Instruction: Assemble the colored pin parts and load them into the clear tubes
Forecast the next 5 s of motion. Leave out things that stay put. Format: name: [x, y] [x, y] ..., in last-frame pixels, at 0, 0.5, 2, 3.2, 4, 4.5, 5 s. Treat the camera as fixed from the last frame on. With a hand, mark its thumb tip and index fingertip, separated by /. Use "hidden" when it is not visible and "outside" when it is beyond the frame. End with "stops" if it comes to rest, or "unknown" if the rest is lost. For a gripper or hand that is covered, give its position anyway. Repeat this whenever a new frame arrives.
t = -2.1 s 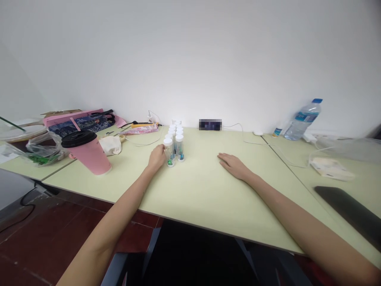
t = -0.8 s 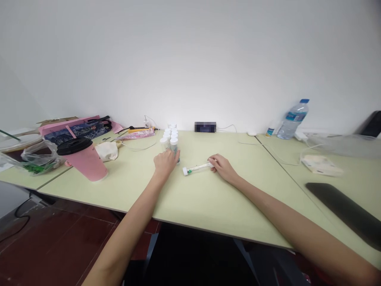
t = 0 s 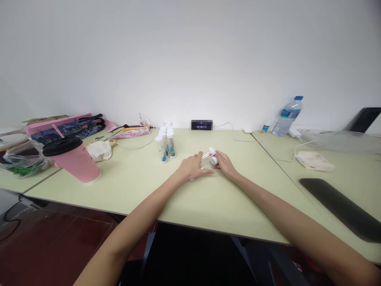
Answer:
clear tube with white end: [204, 167] [205, 168] [195, 165] [196, 160] [188, 159] [184, 158] [187, 160]
clear tube with white end: [204, 157] [204, 162] [196, 159] [197, 154] [189, 155] [185, 154] [188, 157]
green pin part: hidden hidden hidden hidden [196, 156] [195, 165] [195, 165]
white tube cap: [214, 160] hidden [277, 152] stops
white tube cap: [212, 151] hidden [250, 143] stops
left hand: [210, 169]/[203, 157] [205, 174]/[202, 163] [189, 157]/[197, 154] [188, 156]/[198, 146] [180, 152]/[188, 143] [179, 150]/[188, 144] [184, 154]/[194, 153]
right hand: [214, 151]/[210, 156] [209, 153]/[207, 159] [213, 156]/[213, 160] [199, 170]/[193, 162] [208, 157]/[209, 162] [209, 160]/[209, 164] [207, 166]/[206, 167]

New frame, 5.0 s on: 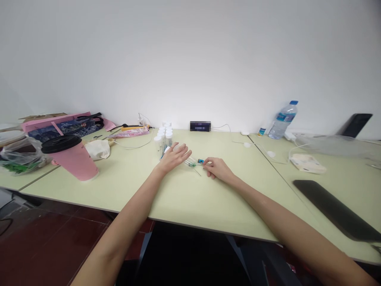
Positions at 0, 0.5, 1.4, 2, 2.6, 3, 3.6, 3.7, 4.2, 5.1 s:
clear tube with white end: [185, 160] [182, 152] [262, 142] [262, 144] hidden hidden hidden hidden hidden hidden
clear tube with white end: [186, 157] [185, 148] [264, 140] [265, 142] hidden hidden hidden hidden hidden hidden
clear tube with white end: hidden hidden hidden hidden [158, 146] [187, 167] [192, 181] [190, 171] [188, 167] [186, 173]
clear tube with white end: [160, 149] [160, 149] hidden hidden [154, 149] [179, 162] [185, 175] [183, 168] [179, 165] [183, 166]
black pin part: hidden hidden hidden hidden hidden [183, 177] [186, 188] [186, 180] [183, 177] [195, 168]
blue pin part: hidden hidden hidden hidden hidden [176, 174] [180, 184] [179, 178] [177, 175] hidden
pair of white tube caps: hidden hidden hidden hidden [154, 137] [187, 146] [234, 145] [234, 153] hidden hidden
left hand: [182, 155]/[192, 153] [185, 152]/[185, 143] [168, 145]/[154, 131] [170, 146]/[162, 144] [163, 143]/[160, 142] [192, 162]/[195, 165] [196, 175]/[199, 181] [192, 167]/[198, 173] [189, 162]/[196, 167] [194, 164]/[197, 170]
right hand: [205, 166]/[203, 168] [202, 164]/[200, 163] [250, 142]/[262, 137] [255, 144]/[262, 140] [255, 146]/[259, 145] [246, 135]/[239, 137] [229, 145]/[229, 151] [232, 152]/[233, 153] [233, 155]/[230, 153] [207, 161]/[206, 165]

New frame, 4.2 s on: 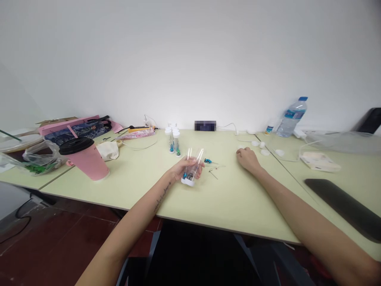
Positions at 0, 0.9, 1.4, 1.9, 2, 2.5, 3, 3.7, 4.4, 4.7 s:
clear tube with white end: [195, 167] [194, 173] [194, 170] [195, 181] [194, 186] [201, 192] [195, 171] [198, 169] [210, 163] [224, 148]
clear tube with white end: [187, 165] [190, 166] [188, 171] [193, 172] [193, 174] [200, 180] [191, 174] [198, 179] [203, 173] [199, 172]
black pin part: [191, 176] [202, 168] [212, 157] [208, 157] stops
blue pin part: [185, 175] hidden hidden hidden hidden hidden [209, 153] hidden hidden hidden
left hand: [196, 162]/[203, 167] [201, 163]/[204, 170] [199, 165]/[198, 166] [205, 175]/[208, 180] [206, 182]/[210, 184] [213, 187]/[221, 187] [203, 165]/[207, 169] [197, 163]/[201, 163] [205, 162]/[215, 176] [207, 159]/[207, 168]
right hand: [239, 155]/[237, 153] [214, 160]/[213, 165] [221, 156]/[221, 160] [211, 157]/[204, 161] [206, 167]/[198, 171] [210, 183]/[201, 184] [222, 152]/[221, 159] [206, 177]/[197, 162] [208, 170]/[202, 161] [217, 152]/[217, 143]

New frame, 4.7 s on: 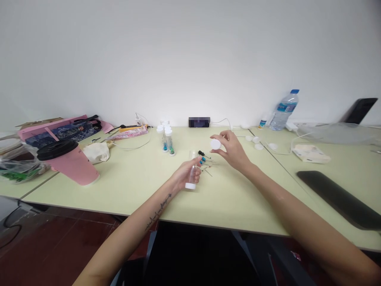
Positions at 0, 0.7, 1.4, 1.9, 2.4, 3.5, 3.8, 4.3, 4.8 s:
clear tube with white end: [218, 145] [241, 140] hidden hidden hidden hidden hidden hidden hidden
clear tube with white end: [192, 170] [210, 166] [237, 132] [243, 130] hidden hidden hidden hidden hidden
clear tube with white end: hidden [171, 141] [171, 141] [171, 141] [171, 141] [172, 144] [172, 154] [177, 157] [180, 166]
clear tube with white end: hidden hidden hidden hidden [165, 132] [163, 136] [164, 138] [165, 142] [166, 147]
green pin part: hidden hidden [173, 150] [173, 150] [173, 150] [175, 152] [173, 162] [177, 167] [179, 178]
blue pin part: hidden hidden hidden hidden [167, 138] [165, 144] [165, 146] [165, 152] [165, 158]
left hand: [201, 157]/[201, 165] [211, 164]/[210, 158] [240, 139]/[236, 133] [244, 133]/[241, 127] [224, 137]/[222, 121] [169, 143]/[163, 139] [170, 144]/[169, 140] [178, 147]/[177, 143] [168, 155]/[185, 157]
right hand: [211, 149]/[210, 139] [239, 149]/[235, 141] [246, 139]/[247, 129] [244, 138]/[249, 131] [229, 142]/[231, 132] [161, 132]/[163, 130] [162, 135]/[166, 135] [171, 136]/[176, 138] [170, 134]/[175, 138]

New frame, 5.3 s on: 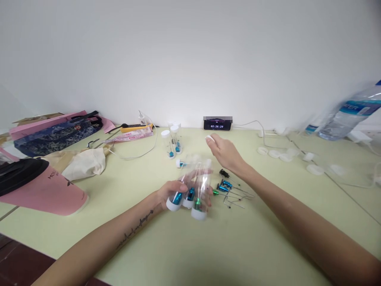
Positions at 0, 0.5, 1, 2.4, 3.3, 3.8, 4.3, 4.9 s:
clear tube with white end: [202, 193] [198, 183] [201, 198] [195, 173] [189, 169] [213, 165] [289, 140] hidden
clear tube with white end: [192, 185] [190, 177] [195, 191] [179, 158] [174, 151] [189, 164] [199, 172] [209, 195]
clear tube with white end: [181, 187] [181, 176] [185, 193] [174, 163] [167, 157] [183, 168] [188, 175] [192, 187]
green pin part: [199, 205] [197, 190] [193, 210] [197, 174] [211, 180] stops
blue pin part: [190, 194] [188, 186] hidden hidden hidden hidden [199, 184] [202, 204]
blue pin part: [177, 198] [178, 189] [176, 202] [168, 174] [161, 171] [182, 179] [187, 186] [186, 199]
bunch of white tube caps: [210, 139] [286, 163] [308, 171] stops
left hand: [185, 189]/[209, 171] [187, 180]/[203, 164] [192, 204]/[213, 187] [185, 168]/[179, 161] [178, 161]/[172, 150] [195, 167]/[193, 161] [203, 174]/[207, 167] [208, 190]/[213, 194]
right hand: [209, 138]/[213, 147] [283, 166]/[283, 168] [213, 181]/[218, 198] [232, 168]/[228, 173] [229, 172]/[232, 179] [228, 159]/[222, 156] [280, 143]/[283, 133] [229, 177]/[219, 182]

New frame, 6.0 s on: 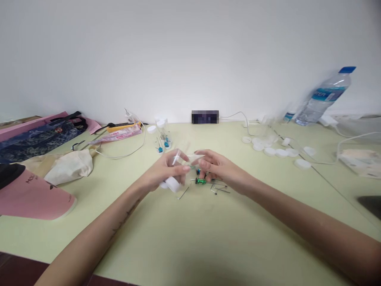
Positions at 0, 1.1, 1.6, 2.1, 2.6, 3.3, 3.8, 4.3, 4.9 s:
clear tube with white end: [186, 169] [279, 129] hidden hidden hidden hidden hidden hidden hidden
clear tube with white end: [177, 164] [191, 168] [201, 179] [179, 168] [186, 175] [178, 183] stops
clear tube with white end: [181, 156] [181, 156] [181, 156] [181, 156] [181, 156] [173, 142] [182, 152] [184, 152] [171, 146]
blue pin part: [171, 158] [171, 158] [171, 158] hidden hidden hidden [170, 152] [172, 153] [198, 158]
white tube cap: [196, 155] [196, 155] [196, 155] [196, 155] [196, 155] [214, 126] [207, 166] [210, 164] hidden
left hand: [190, 168]/[187, 162] [192, 163]/[198, 168] [205, 185]/[207, 181] [175, 165]/[186, 163] [187, 183]/[183, 170] [166, 145]/[169, 149] [174, 152]/[175, 148] [176, 157]/[172, 148] [166, 148]/[162, 142]
right hand: [198, 162]/[196, 155] [259, 135]/[268, 130] [213, 175]/[213, 181] [222, 160]/[228, 169] [207, 152]/[209, 155] [211, 129]/[212, 127] [194, 159]/[182, 154] [199, 159]/[185, 154] [205, 153]/[209, 157]

